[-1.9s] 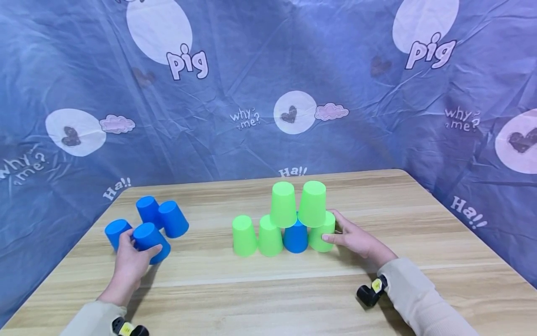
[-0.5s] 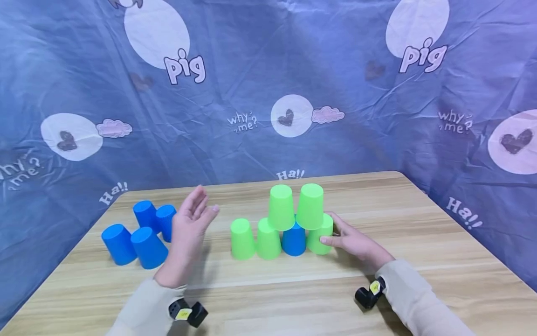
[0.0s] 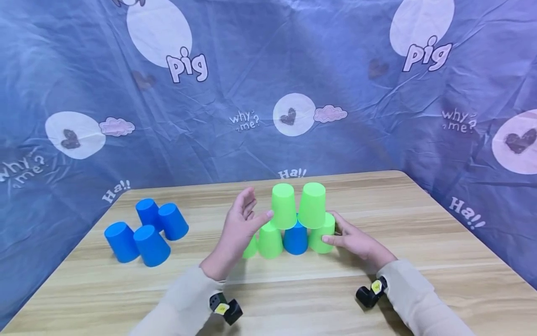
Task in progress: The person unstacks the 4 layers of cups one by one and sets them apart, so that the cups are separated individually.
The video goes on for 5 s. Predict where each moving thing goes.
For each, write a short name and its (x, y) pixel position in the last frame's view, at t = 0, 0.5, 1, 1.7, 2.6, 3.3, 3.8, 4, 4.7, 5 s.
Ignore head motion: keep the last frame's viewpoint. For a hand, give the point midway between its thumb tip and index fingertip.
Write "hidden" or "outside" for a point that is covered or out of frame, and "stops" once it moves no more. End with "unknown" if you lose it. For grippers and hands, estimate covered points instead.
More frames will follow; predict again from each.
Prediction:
green plastic cup: (284, 206) (284, 206) (284, 206) (277, 201) (225, 198) (194, 214) (186, 225) (185, 229) (185, 234) (185, 235)
left hand: (266, 199) (287, 197) (291, 197) (285, 195) (229, 191) (195, 208) (186, 220) (185, 225) (185, 231) (185, 231)

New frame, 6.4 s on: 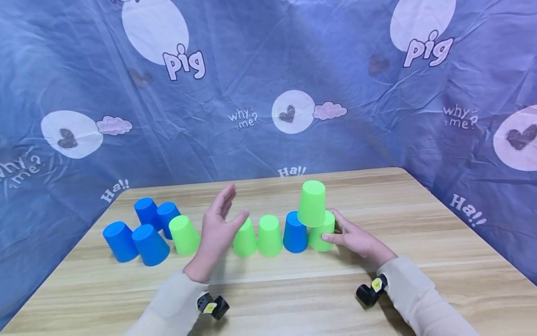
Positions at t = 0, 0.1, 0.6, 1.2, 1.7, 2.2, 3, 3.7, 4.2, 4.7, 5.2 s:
green plastic cup: (312, 203) (312, 203) (312, 203) (312, 203) (312, 202) (312, 201) (297, 195) (269, 185) (224, 178) (161, 176) (102, 190)
left hand: (243, 198) (250, 197) (283, 199) (310, 197) (320, 196) (320, 198) (304, 189) (275, 181) (227, 174) (162, 169) (100, 183)

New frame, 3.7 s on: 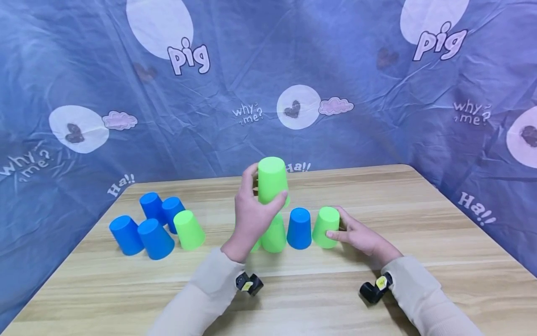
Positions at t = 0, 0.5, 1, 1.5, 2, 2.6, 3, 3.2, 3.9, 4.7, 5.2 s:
green plastic cup: (273, 182) (228, 175) (166, 173) (108, 186) (65, 208) (79, 224) (89, 234) (92, 237) (96, 242) stops
left hand: (280, 178) (231, 171) (167, 166) (106, 179) (62, 203) (74, 223) (84, 232) (86, 236) (90, 244) (112, 194) (192, 202)

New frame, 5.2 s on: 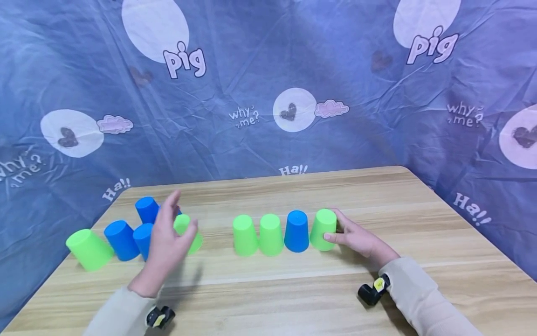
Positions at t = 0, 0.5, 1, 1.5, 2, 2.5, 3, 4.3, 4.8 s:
green plastic cup: (245, 235) (245, 235) (245, 235) (244, 234) (244, 234) (237, 225) (208, 208) (72, 250) (99, 269)
left hand: (188, 206) (232, 229) (246, 230) (250, 225) (251, 227) (242, 218) (211, 198) (68, 238) (93, 255)

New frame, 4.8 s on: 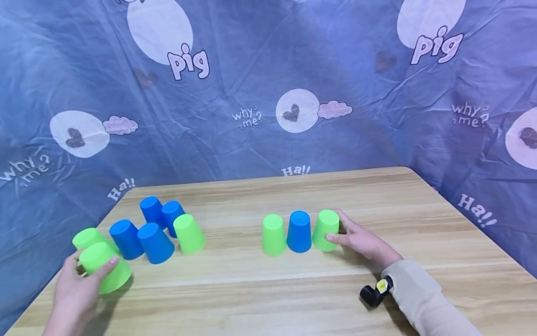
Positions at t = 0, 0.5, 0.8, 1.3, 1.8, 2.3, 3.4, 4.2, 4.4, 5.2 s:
green plastic cup: (274, 235) (274, 235) (274, 235) (274, 235) (274, 235) (274, 235) (274, 235) (273, 234) (270, 231) (238, 227)

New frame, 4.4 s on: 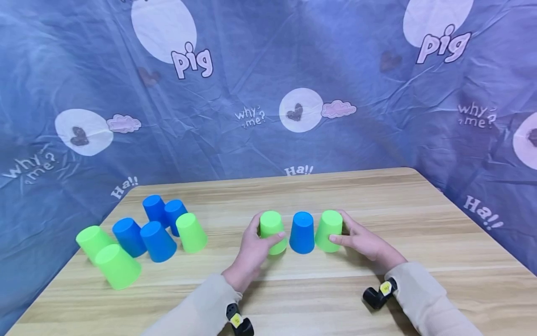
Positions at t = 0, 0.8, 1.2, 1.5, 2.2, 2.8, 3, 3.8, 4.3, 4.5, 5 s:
green plastic cup: (273, 231) (241, 227) (225, 231) (213, 238) (183, 258) (166, 262) (163, 263) (159, 266) stops
left hand: (283, 223) (248, 218) (233, 222) (221, 228) (186, 245) (168, 252) (165, 252) (159, 255) (175, 230) (197, 228) (256, 223)

